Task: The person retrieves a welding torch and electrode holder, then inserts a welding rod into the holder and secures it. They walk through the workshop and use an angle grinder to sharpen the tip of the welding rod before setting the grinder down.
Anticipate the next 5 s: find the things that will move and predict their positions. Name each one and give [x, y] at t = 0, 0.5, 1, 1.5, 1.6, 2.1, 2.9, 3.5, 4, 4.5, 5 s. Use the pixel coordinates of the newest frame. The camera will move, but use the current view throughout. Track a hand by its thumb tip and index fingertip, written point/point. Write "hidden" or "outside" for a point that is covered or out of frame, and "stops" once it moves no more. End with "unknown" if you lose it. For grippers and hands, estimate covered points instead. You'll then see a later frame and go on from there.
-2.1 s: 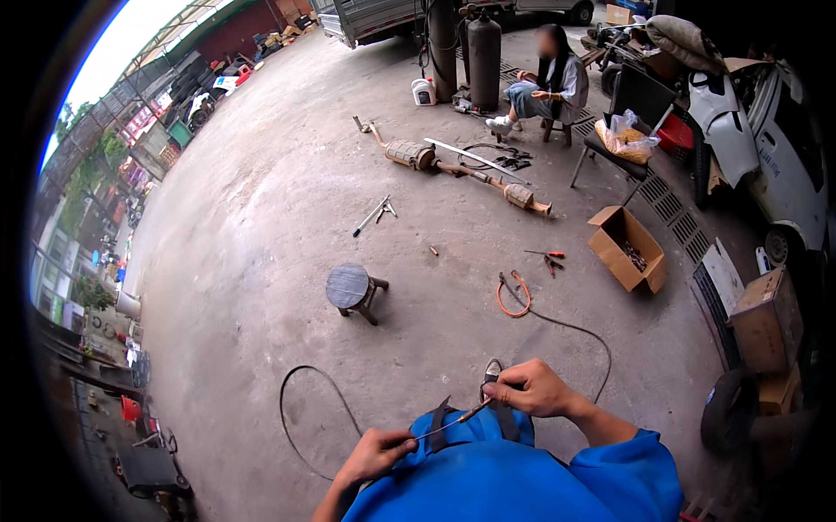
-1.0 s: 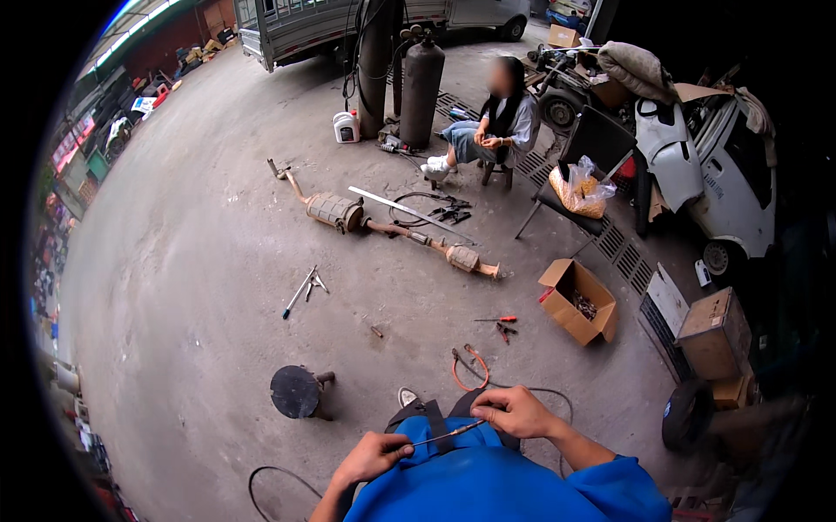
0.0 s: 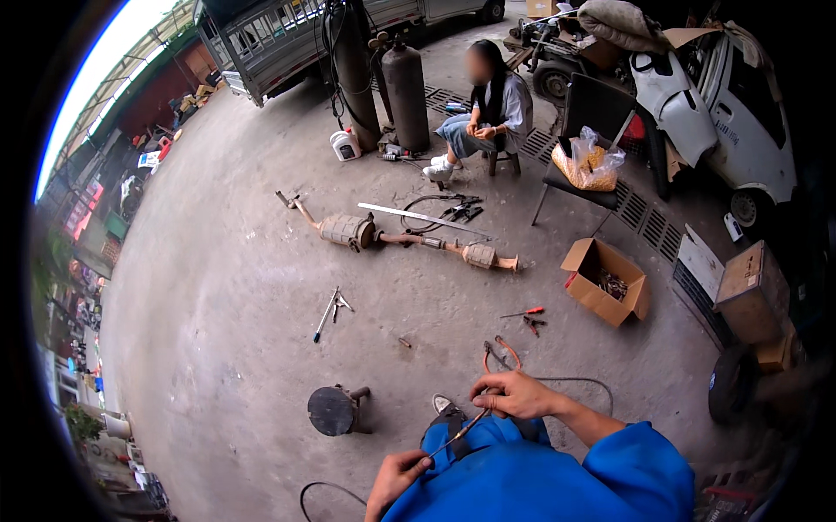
black welding torch with cable: [405, 470] [416, 476] [427, 478] [433, 477] [435, 476] [441, 474] [436, 465] [431, 452] [428, 443] [433, 448] [423, 444]
brass-tipped torch neck: [474, 420] [480, 434] [489, 432] [503, 435] [505, 434] [497, 430] [472, 444] hidden hidden hidden hidden
left hand: [431, 461]/[430, 462] [442, 467]/[440, 470] [444, 471]/[441, 477] [447, 470]/[446, 476] [450, 470]/[449, 476] [460, 469]/[458, 473] [457, 458]/[457, 460] [454, 448]/[451, 442] [448, 446]/[448, 424] [449, 446]/[450, 434] [433, 433]/[434, 428]
right hand: [479, 404]/[474, 401] [498, 423]/[498, 415] [507, 421]/[505, 413] [521, 426]/[518, 420] [525, 427]/[520, 421] [512, 420]/[517, 410] [491, 438]/[490, 433] [469, 445]/[463, 438] [460, 443]/[458, 439] [459, 449]/[455, 443] [457, 426]/[454, 419]

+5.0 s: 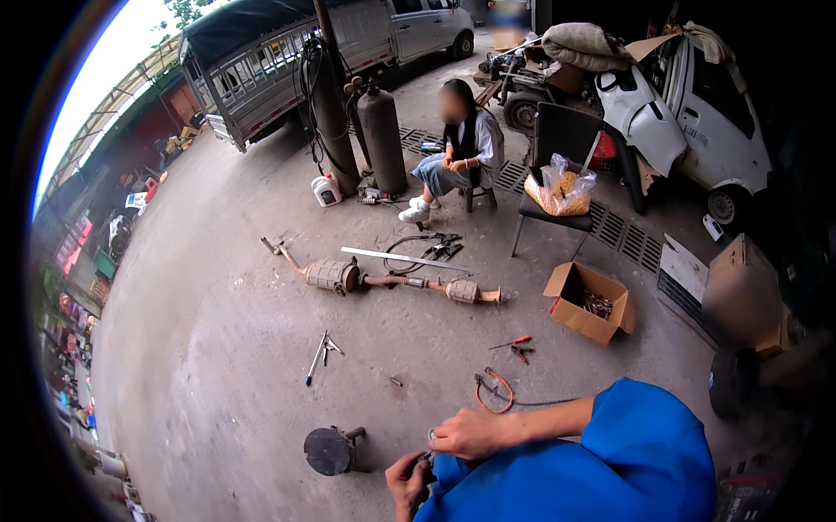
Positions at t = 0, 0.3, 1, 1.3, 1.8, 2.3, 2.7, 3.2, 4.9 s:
black welding torch with cable: [415, 472] [403, 449] [393, 444] [389, 443] [394, 443] [401, 448] [402, 451] [393, 457] [414, 473]
brass-tipped torch neck: hidden [426, 422] [424, 411] [420, 414] [423, 415] [429, 421] [429, 422] [445, 398] hidden
left hand: [424, 461]/[425, 457] [413, 437]/[412, 431] [410, 434]/[407, 426] [409, 433]/[403, 425] [412, 432]/[407, 423] [420, 441]/[415, 430] [419, 445]/[413, 435] [411, 449]/[406, 440] [433, 467]/[435, 457]
right hand: [445, 452]/[442, 446] [439, 422]/[433, 415] [432, 414]/[431, 404] [429, 417]/[432, 407] [433, 418]/[432, 410] [438, 423]/[437, 413] [438, 423]/[438, 412] [451, 400]/[456, 392] [481, 436]/[483, 430]

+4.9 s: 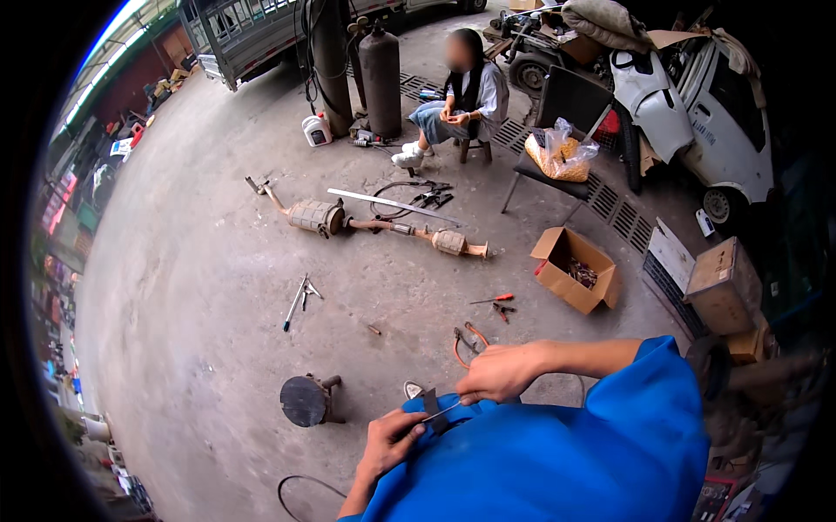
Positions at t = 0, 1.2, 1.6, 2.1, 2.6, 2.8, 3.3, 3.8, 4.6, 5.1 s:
black welding torch with cable: [402, 433] [403, 435] [406, 447] [438, 432] [447, 461] [448, 470] [465, 483] [455, 477] [394, 452] [373, 448]
brass-tipped torch neck: hidden hidden hidden hidden [509, 382] [510, 397] hidden hidden [446, 356] [410, 358]
left hand: [422, 428]/[424, 416] [419, 429]/[419, 424] [423, 436]/[423, 433] [450, 427]/[446, 431] [456, 450]/[458, 446] [462, 456]/[462, 453] [490, 473]/[490, 468] [488, 471]/[487, 466] [413, 430]/[418, 434] [390, 428]/[396, 431]
right hand: [476, 398]/[477, 391] [476, 393]/[483, 387] [478, 414]/[482, 407] [524, 395]/[527, 390] [511, 421]/[510, 406] [511, 433]/[511, 418] [524, 454]/[530, 444] [541, 441]/[548, 433] [435, 367]/[426, 360] [395, 364]/[394, 370]

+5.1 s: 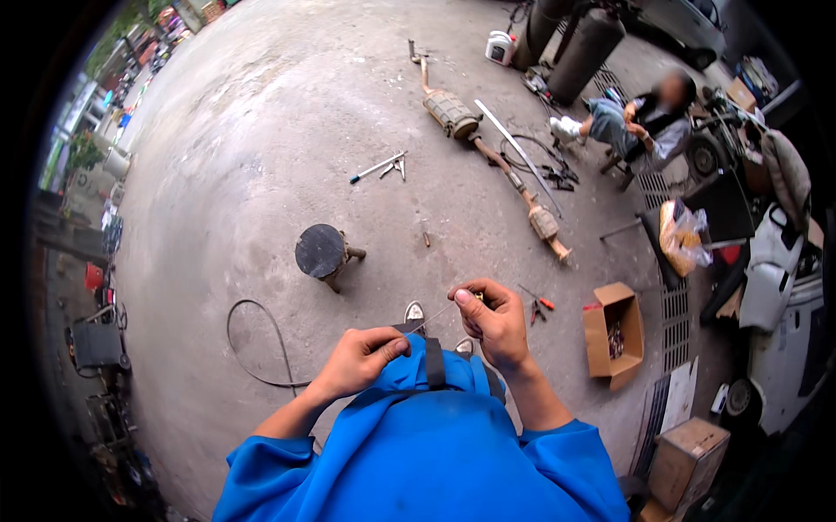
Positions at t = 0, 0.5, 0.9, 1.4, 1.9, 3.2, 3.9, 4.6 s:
black welding torch with cable: [372, 350] [276, 331] [302, 354] [302, 381] [261, 441] [206, 496] [208, 492] [209, 499]
brass-tipped torch neck: [478, 298] [347, 309] hidden hidden hidden [180, 452] hidden hidden
left hand: [404, 344]/[405, 350] [271, 275]/[288, 287] [231, 338]/[255, 333] [247, 364]/[251, 353] [211, 443]/[215, 432] [172, 479]/[178, 474] [170, 459]/[178, 455] [169, 470]/[179, 466]
right hand: [461, 292]/[453, 296] [337, 331]/[332, 305] [333, 364]/[314, 340] [321, 398]/[312, 374] [284, 444]/[269, 418] [187, 452]/[163, 451] [166, 431]/[150, 442] [176, 461]/[167, 464]

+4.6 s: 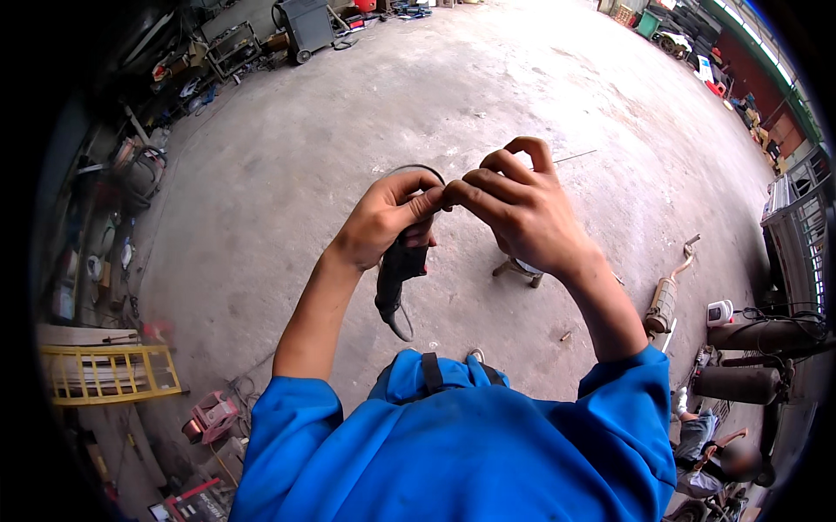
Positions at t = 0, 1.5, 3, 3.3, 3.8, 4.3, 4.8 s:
black welding torch with cable: [402, 261] [418, 43] outside outside outside outside outside
left hand: [442, 186]/[448, 205] [412, 30]/[413, 38] outside outside outside outside outside
right hand: [468, 205]/[453, 185] [480, 23]/[479, 16] [460, 16]/[463, 19] [450, 17]/[453, 20] [394, 0]/[394, 1] outside outside

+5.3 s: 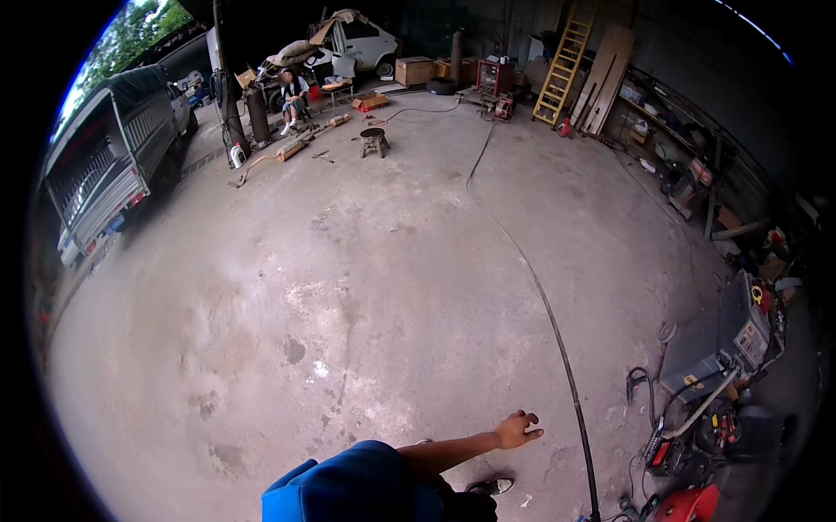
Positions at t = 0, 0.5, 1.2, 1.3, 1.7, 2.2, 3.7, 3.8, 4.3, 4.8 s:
black welding torch with cable: [518, 487] outside outside stops
green angle grinder: [626, 510] [626, 510] [626, 510] [626, 510] [626, 510] [626, 510] [621, 503] [622, 504] [646, 506] [651, 503]
left hand: [538, 435]/[532, 425] [373, 474]/[345, 473] [363, 470]/[367, 461] [412, 477]/[406, 469] [544, 455]/[538, 443] [637, 467]/[633, 468] [624, 495]/[624, 501] [623, 496]/[625, 498] [648, 503]/[638, 506] [654, 495]/[640, 500]
right hand: outside [462, 517]/[465, 521] outside outside outside [577, 503]/[572, 502] outside outside outside outside

